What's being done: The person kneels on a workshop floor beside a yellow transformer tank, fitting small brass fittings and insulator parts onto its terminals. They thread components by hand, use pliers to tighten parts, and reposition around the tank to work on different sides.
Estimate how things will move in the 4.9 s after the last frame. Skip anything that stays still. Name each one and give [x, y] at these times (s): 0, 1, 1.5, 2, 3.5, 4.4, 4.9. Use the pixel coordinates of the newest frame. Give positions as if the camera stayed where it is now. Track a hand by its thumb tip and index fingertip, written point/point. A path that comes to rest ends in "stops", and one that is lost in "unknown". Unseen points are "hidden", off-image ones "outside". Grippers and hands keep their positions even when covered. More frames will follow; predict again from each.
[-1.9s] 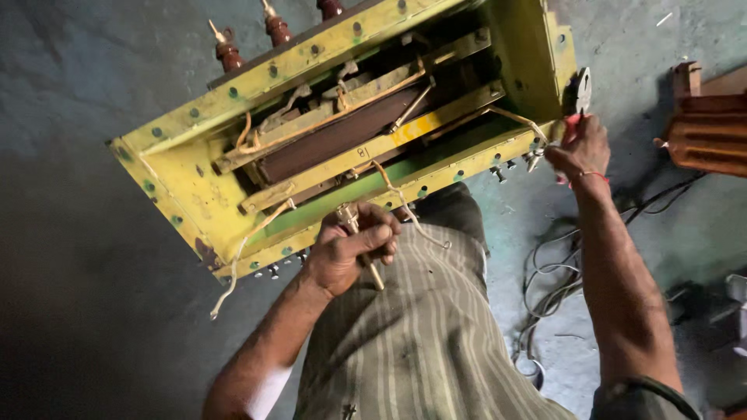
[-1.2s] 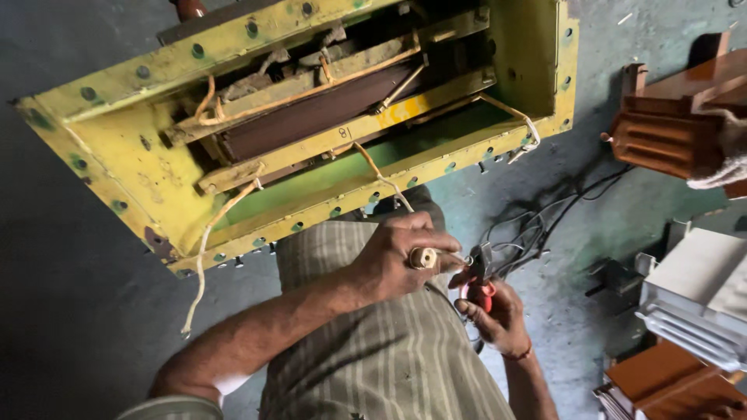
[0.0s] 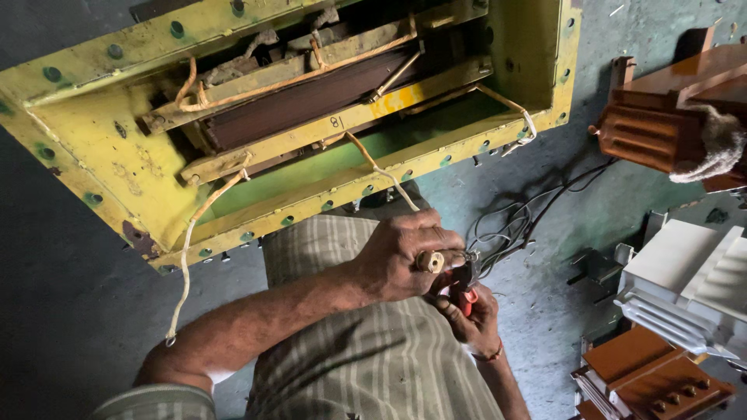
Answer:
red-handled pliers: [465, 286] [519, 181] [555, 80] [558, 108] stops
brass terminal stud: [432, 262] [397, 233] [322, 222] [342, 277] [388, 233] [336, 203] [346, 214]
cream sleeved lead wire: [397, 188] [380, 176] [389, 186] [391, 191] [375, 176] [359, 163] [362, 169]
left hand: [459, 263]/[459, 251] [434, 240]/[436, 216] [333, 182]/[362, 151] [383, 281]/[418, 217] [419, 239]/[429, 217] [375, 211]/[379, 202] [344, 234]/[344, 214]
right hand: [440, 304]/[446, 291] [500, 192]/[510, 200] [528, 95]/[549, 90] [389, 266]/[398, 243] [443, 242]/[447, 229] [397, 204]/[393, 189] [376, 213]/[369, 201]

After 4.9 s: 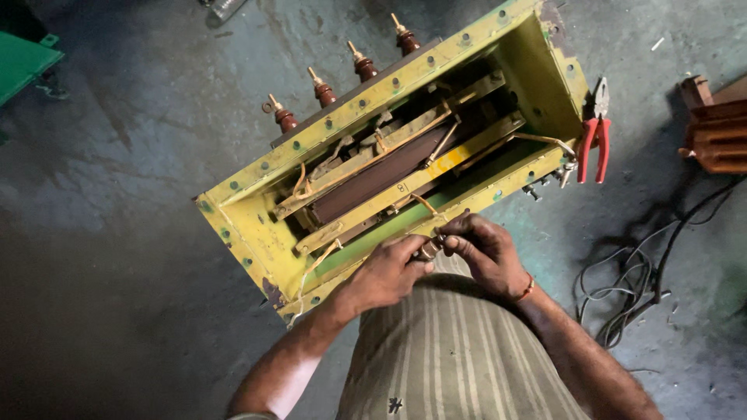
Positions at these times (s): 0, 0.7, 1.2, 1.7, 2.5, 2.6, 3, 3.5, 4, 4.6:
left hand: [428, 265]/[425, 250] [422, 269]/[422, 240] [413, 265]/[417, 251] [437, 276]/[413, 273] [423, 263]/[422, 260] [422, 263]/[418, 263] [429, 264]/[421, 252] [425, 261]/[420, 251] [425, 258]/[424, 247] [437, 269]/[431, 251]
right hand: [450, 242]/[443, 235] [445, 253]/[441, 243] [440, 259]/[436, 251] [440, 254]/[437, 246] [445, 253]/[438, 248] [444, 254]/[437, 248] [445, 251]/[440, 249] [442, 252]/[440, 243] [442, 255]/[439, 243] [456, 264]/[458, 258]

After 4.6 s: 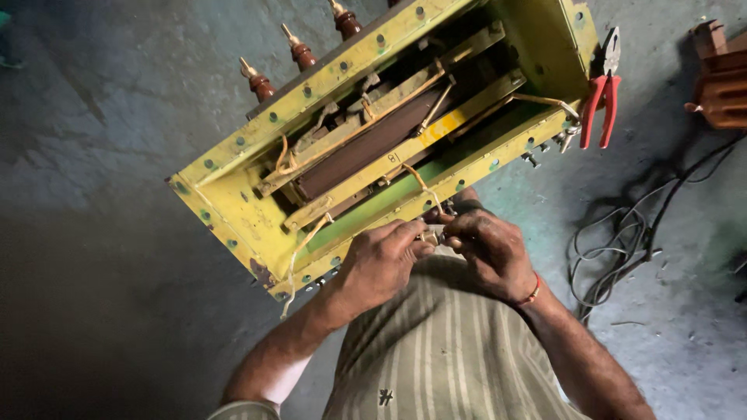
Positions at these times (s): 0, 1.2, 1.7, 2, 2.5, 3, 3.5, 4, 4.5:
right hand: [451, 240]/[452, 234] [477, 227]/[463, 231] [469, 241]/[472, 235] [468, 227]/[463, 230] [469, 222]/[466, 234] [474, 231]/[465, 228] [472, 238]/[469, 235] [462, 241]/[461, 235] [446, 236]/[453, 243]

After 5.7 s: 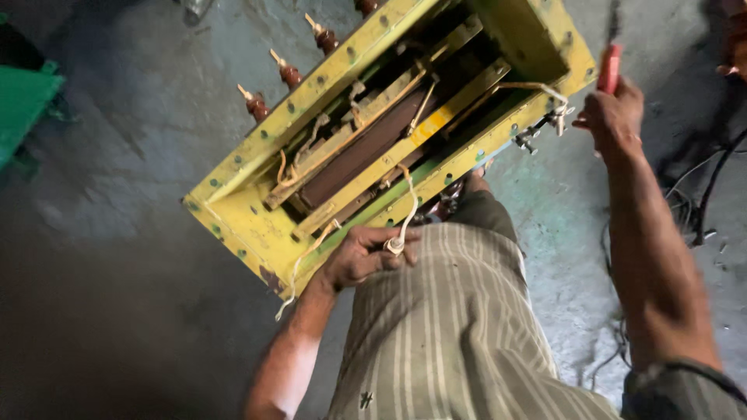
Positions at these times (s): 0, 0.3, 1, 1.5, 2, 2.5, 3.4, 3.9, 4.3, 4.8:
red-handled pliers: [610, 61] [535, 192] [459, 242] [454, 237] [458, 240] [462, 242] [449, 215] [456, 227] [460, 234] [469, 231]
brass terminal stud: [394, 246] [413, 237] [418, 237] [411, 233] hidden hidden hidden hidden hidden hidden
cream sleeved lead wire: [414, 201] [426, 190] [432, 187] [435, 186] [437, 188] [438, 181] [429, 167] [433, 170] [434, 170] [447, 156]
left hand: [398, 264]/[415, 237] [422, 256]/[433, 226] [428, 256]/[440, 225] [422, 254]/[434, 222] [429, 278]/[430, 264] [449, 266]/[446, 244] [449, 240]/[448, 223] [449, 240]/[449, 237] [448, 236]/[451, 233] [452, 230]/[447, 228]
right hand: [592, 92]/[597, 75] [531, 234]/[543, 228] [486, 268]/[495, 263] [488, 257]/[497, 242] [496, 247]/[487, 210] [494, 259]/[490, 221] [489, 220]/[474, 191] [497, 238]/[481, 207] [490, 251]/[484, 215] [494, 256]/[497, 218]

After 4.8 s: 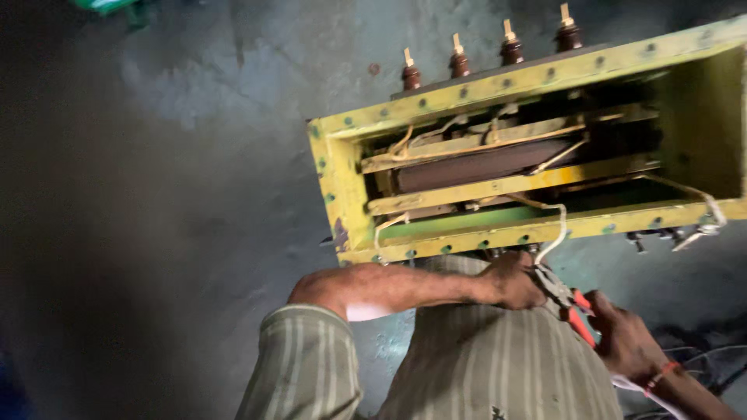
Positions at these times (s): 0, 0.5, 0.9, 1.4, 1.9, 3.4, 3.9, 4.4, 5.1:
red-handled pliers: [568, 302] [557, 310] [573, 289] [746, 184] [739, 195] outside stops
brass terminal stud: hidden hidden [497, 277] [471, 267] hidden [617, 329] [618, 347] [624, 351] [603, 327]
cream sleeved lead wire: [563, 218] [561, 227] [549, 232] [526, 225] [501, 220] [572, 257] [559, 233] stops
left hand: [528, 289]/[522, 284] [525, 290]/[516, 278] [510, 281]/[496, 277] [491, 269]/[474, 260] [466, 260]/[454, 261] [571, 270]/[578, 212] [616, 325]/[639, 304] [614, 310]/[621, 309] [584, 318]/[591, 302]
right hand: [562, 336]/[581, 301] [556, 335]/[567, 300] [577, 326]/[580, 280] [693, 183]/outside [674, 209]/outside [606, 339]/[621, 299] [614, 354]/[624, 324] [665, 345]/[607, 333] [590, 320]/[610, 309]

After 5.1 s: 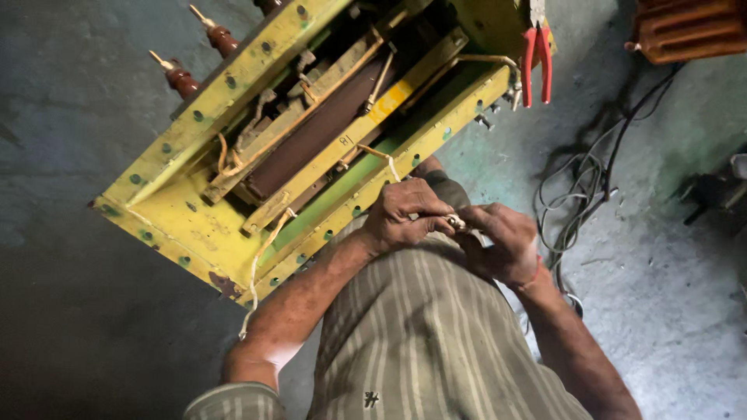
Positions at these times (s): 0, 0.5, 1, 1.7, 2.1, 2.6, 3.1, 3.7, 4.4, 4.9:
brass terminal stud: [466, 228] [453, 214] [464, 218] [463, 217] [454, 200] [442, 190] [449, 188] [446, 191] [443, 184] [442, 185]
cream sleeved lead wire: [392, 168] [389, 161] [386, 155] [387, 157] [384, 156] [385, 156] [380, 154] [380, 153] [371, 151] [368, 151]
left hand: [450, 228]/[448, 211] [439, 213]/[437, 193] [443, 217]/[431, 187] [440, 218]/[432, 187] [431, 199]/[430, 176] [433, 197]/[437, 176] [433, 195]/[428, 180] [429, 197]/[427, 178] [420, 180]/[424, 168] [422, 188]/[425, 169]
right hand: [454, 227]/[463, 209] [453, 223]/[444, 208] [463, 212]/[445, 220] [462, 200]/[448, 222] [443, 207]/[450, 186] [446, 196]/[449, 182] [445, 199]/[437, 188] [441, 201]/[440, 189] [443, 188]/[444, 178] [436, 192]/[438, 179]

